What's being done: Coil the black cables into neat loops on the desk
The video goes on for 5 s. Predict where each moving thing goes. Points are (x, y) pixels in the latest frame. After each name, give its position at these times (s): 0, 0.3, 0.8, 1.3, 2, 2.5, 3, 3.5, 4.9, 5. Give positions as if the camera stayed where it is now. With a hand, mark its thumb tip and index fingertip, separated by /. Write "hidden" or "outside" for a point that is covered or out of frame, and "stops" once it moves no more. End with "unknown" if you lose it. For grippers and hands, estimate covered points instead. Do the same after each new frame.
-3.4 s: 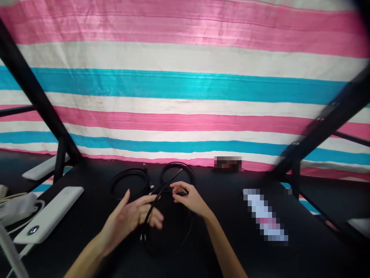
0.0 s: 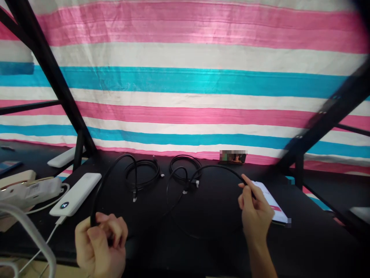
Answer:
black cable with silver plugs: (172, 207) (168, 206) (161, 188) (158, 189) (182, 193) (185, 182) (183, 184) (183, 197) (178, 213) (177, 216)
left hand: (99, 223)/(104, 220) (110, 217)/(116, 210) (120, 181)/(132, 177) (117, 163)/(129, 160) (172, 192)/(170, 179) (169, 186)/(170, 187) (171, 191)/(173, 189) (153, 188)/(162, 212) (169, 192)/(173, 205) (173, 198)/(168, 208)
right hand: (246, 185)/(245, 173) (228, 190)/(223, 176) (189, 198)/(183, 197) (193, 210)/(197, 212) (197, 184)/(204, 201) (210, 180)/(220, 205) (204, 192)/(211, 218) (201, 184)/(206, 171) (186, 190)/(179, 188) (184, 190)/(179, 187)

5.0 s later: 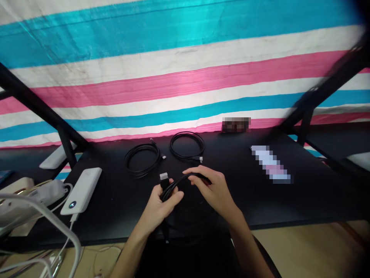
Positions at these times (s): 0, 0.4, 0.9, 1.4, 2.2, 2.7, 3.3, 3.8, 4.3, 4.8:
black cable with silver plugs: (186, 202) (183, 189) (175, 181) (196, 173) (194, 196) (189, 199) (192, 198) (191, 195) (190, 195) (191, 190)
left hand: (179, 186)/(175, 194) (156, 173)/(157, 189) (145, 168)/(152, 181) (168, 174)/(158, 165) (166, 182)/(172, 191) (165, 195)/(172, 194) (166, 185)/(175, 193) (163, 177)/(161, 202) (163, 177)/(168, 208) (170, 185)/(174, 174)
right hand: (190, 175)/(183, 173) (202, 170)/(195, 173) (195, 168)/(196, 181) (221, 173)/(211, 183) (215, 191)/(199, 198) (205, 183)/(199, 180) (204, 188)/(198, 183) (200, 182)/(193, 171) (200, 180)/(193, 173) (213, 176)/(206, 170)

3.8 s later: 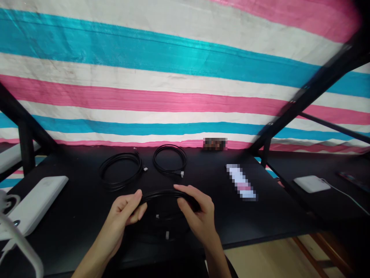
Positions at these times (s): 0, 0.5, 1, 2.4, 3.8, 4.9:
black cable with silver plugs: (168, 212) (166, 212) (168, 206) (175, 197) (160, 197) (153, 182)
left hand: (141, 191)/(135, 219) (141, 191)/(141, 227) (147, 201)/(153, 188) (137, 193)/(161, 195) (140, 190)/(133, 207) (135, 182)/(134, 198)
right hand: (178, 198)/(172, 187) (178, 195)/(171, 188) (190, 192)/(184, 186) (215, 195)/(209, 187) (179, 182)/(180, 202) (171, 183)/(161, 188)

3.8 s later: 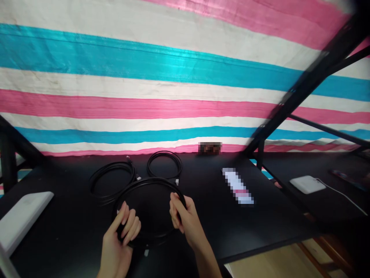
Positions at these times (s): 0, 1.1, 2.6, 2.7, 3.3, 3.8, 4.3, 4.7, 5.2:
black cable with silver plugs: (150, 212) (144, 195) (157, 235) (158, 235) (158, 236) (162, 242) (162, 244) (152, 219) (155, 210)
left hand: (129, 204)/(121, 225) (124, 196)/(122, 215) (136, 215)/(133, 215) (134, 210)/(129, 224) (135, 221)/(123, 244) (132, 219)/(139, 244) (160, 246)/(140, 258) (112, 209)/(114, 232) (121, 199)/(119, 225)
right hand: (170, 193)/(173, 215) (162, 195)/(153, 200) (178, 208)/(169, 203) (177, 208)/(168, 202) (170, 221)/(164, 223) (179, 223)/(172, 225) (162, 241)/(159, 236) (184, 203)/(189, 231) (186, 199)/(192, 229)

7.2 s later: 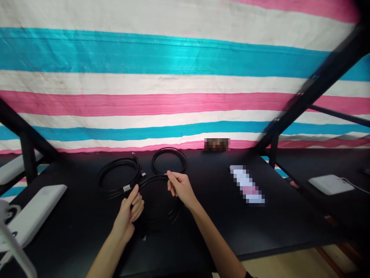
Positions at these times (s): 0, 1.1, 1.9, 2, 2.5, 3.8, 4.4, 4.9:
black cable with silver plugs: (157, 202) (156, 206) (163, 180) (165, 175) (169, 172) (169, 160) (168, 165) (167, 163)
left hand: (140, 184)/(134, 206) (135, 191)/(141, 196) (151, 179)/(155, 193) (156, 176)/(161, 188) (165, 180)/(169, 189) (170, 172)/(167, 187) (154, 167)/(149, 172) (153, 167)/(149, 177)
right hand: (167, 172)/(166, 186) (162, 177)/(160, 177) (179, 168)/(174, 169) (182, 167)/(177, 166) (185, 166)/(179, 163) (180, 165)/(181, 160) (180, 169)/(183, 160) (178, 169)/(181, 155)

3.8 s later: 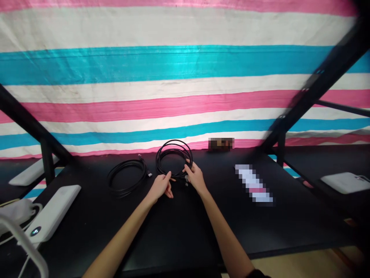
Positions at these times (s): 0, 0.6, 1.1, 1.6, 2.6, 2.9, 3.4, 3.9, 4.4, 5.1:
left hand: (175, 171)/(173, 186) (160, 168)/(155, 173) (159, 167)/(156, 177) (162, 162)/(159, 160) (167, 175)/(169, 173) (169, 172)/(172, 171) (174, 177)/(175, 170) (175, 179)/(173, 174) (175, 179)/(172, 176) (175, 177)/(177, 171)
right hand: (185, 165)/(186, 160) (185, 169)/(187, 160) (182, 168)/(185, 156) (183, 167)/(185, 157) (182, 167)/(184, 157) (184, 165)/(184, 157) (187, 167)/(188, 159) (184, 176)/(182, 177) (183, 182)/(181, 176) (185, 179)/(184, 174)

